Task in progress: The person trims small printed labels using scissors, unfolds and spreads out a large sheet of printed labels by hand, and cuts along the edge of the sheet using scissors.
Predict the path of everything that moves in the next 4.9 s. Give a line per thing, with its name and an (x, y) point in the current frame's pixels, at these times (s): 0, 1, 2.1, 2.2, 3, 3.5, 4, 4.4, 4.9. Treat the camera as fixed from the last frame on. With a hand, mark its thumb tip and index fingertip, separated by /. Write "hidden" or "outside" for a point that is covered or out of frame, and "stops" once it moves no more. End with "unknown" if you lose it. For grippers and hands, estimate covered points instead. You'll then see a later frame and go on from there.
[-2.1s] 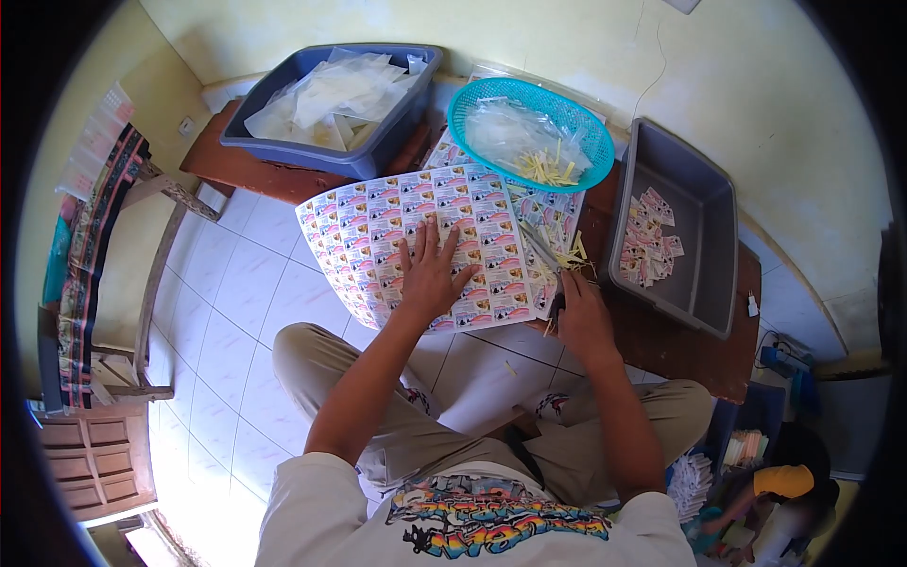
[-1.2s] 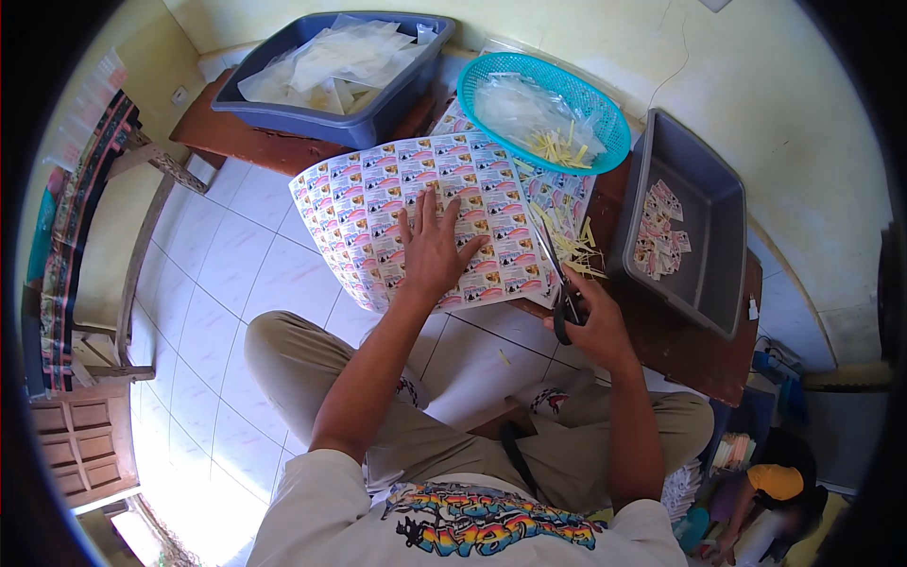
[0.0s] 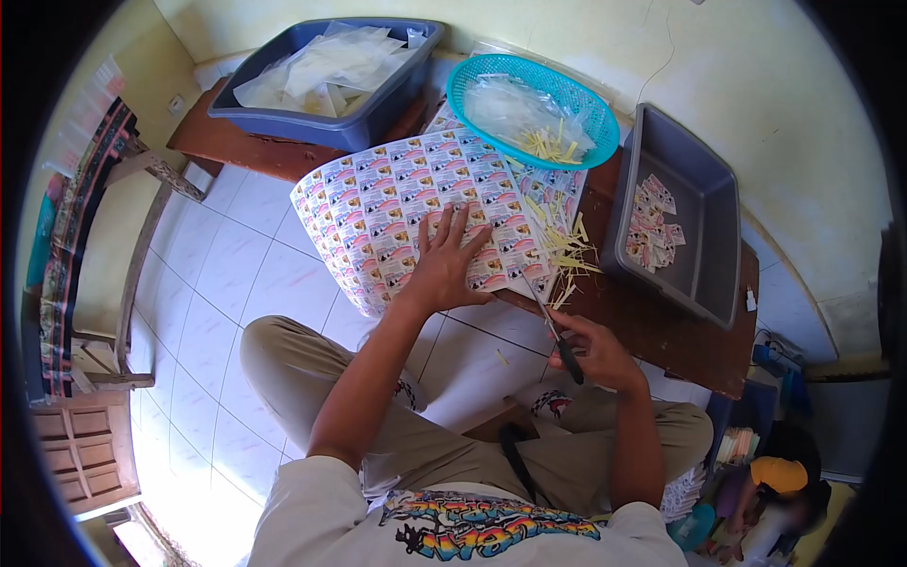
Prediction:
black-handled scissors: (550, 323) (541, 320) (534, 313) (534, 313) (535, 317) (531, 313) (532, 311) (533, 312) (530, 303)
left hand: (488, 300)/(488, 227) (500, 295)/(489, 223) (482, 245)/(468, 209) (475, 237)/(461, 205) (466, 230)/(458, 203) stops
right hand: (548, 365)/(549, 309) (539, 354)/(536, 301) (529, 348)/(531, 294) (529, 348)/(531, 294) (531, 350)/(529, 296) (526, 342)/(528, 290) (528, 340)/(528, 291) (528, 341)/(528, 291) (525, 331)/(526, 281)

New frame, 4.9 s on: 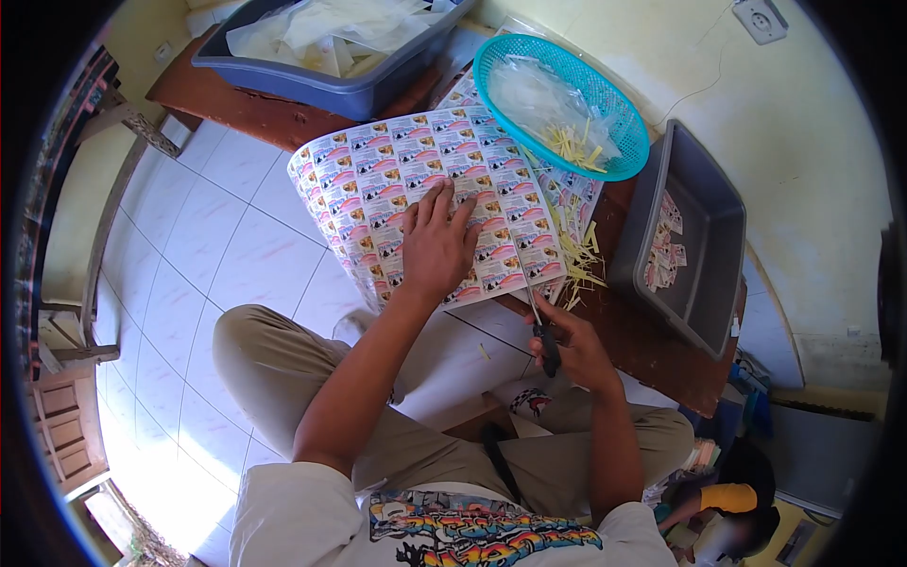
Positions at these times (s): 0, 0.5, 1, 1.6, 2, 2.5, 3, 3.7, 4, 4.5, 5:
black-handled scissors: (537, 316) (536, 310) (536, 303) (535, 299) (535, 293) (535, 289) (535, 291) (529, 279) stops
right hand: (529, 345)/(534, 291) (529, 343)/(534, 287) (527, 332)/(532, 279) (525, 326)/(530, 273) (526, 320)/(530, 267) (525, 314)/(528, 266) (527, 312)/(532, 272) (517, 299)/(527, 274) (514, 296)/(524, 270) stops

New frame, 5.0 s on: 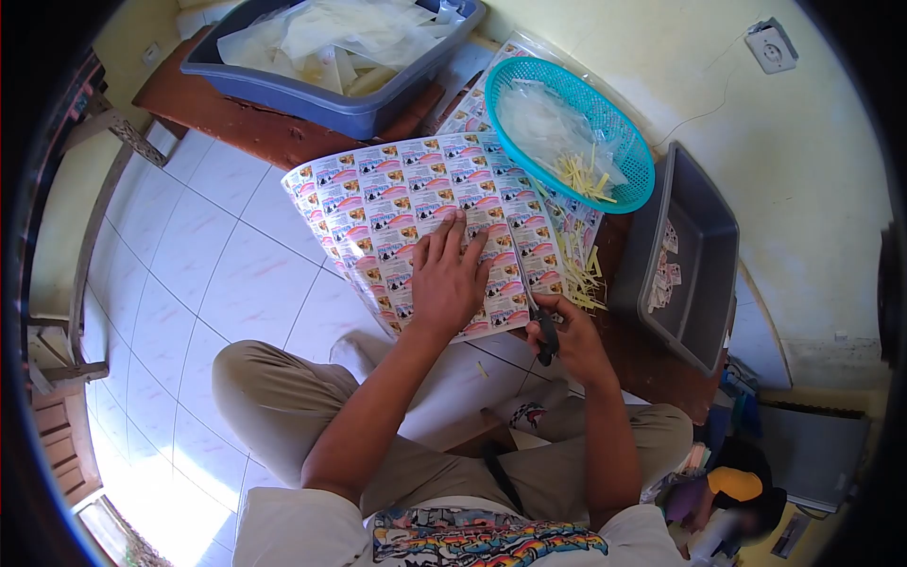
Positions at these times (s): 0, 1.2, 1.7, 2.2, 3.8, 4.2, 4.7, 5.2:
black-handled scissors: (536, 308) (533, 299) (533, 297) (531, 283) (523, 265) (523, 264) (522, 258) (523, 250)
right hand: (527, 325)/(530, 299) (521, 316)/(528, 290) (522, 314)/(529, 287) (521, 298)/(525, 277) (513, 278)/(517, 256) (512, 279)/(516, 257) (512, 270)/(517, 248) (513, 263)/(515, 243)

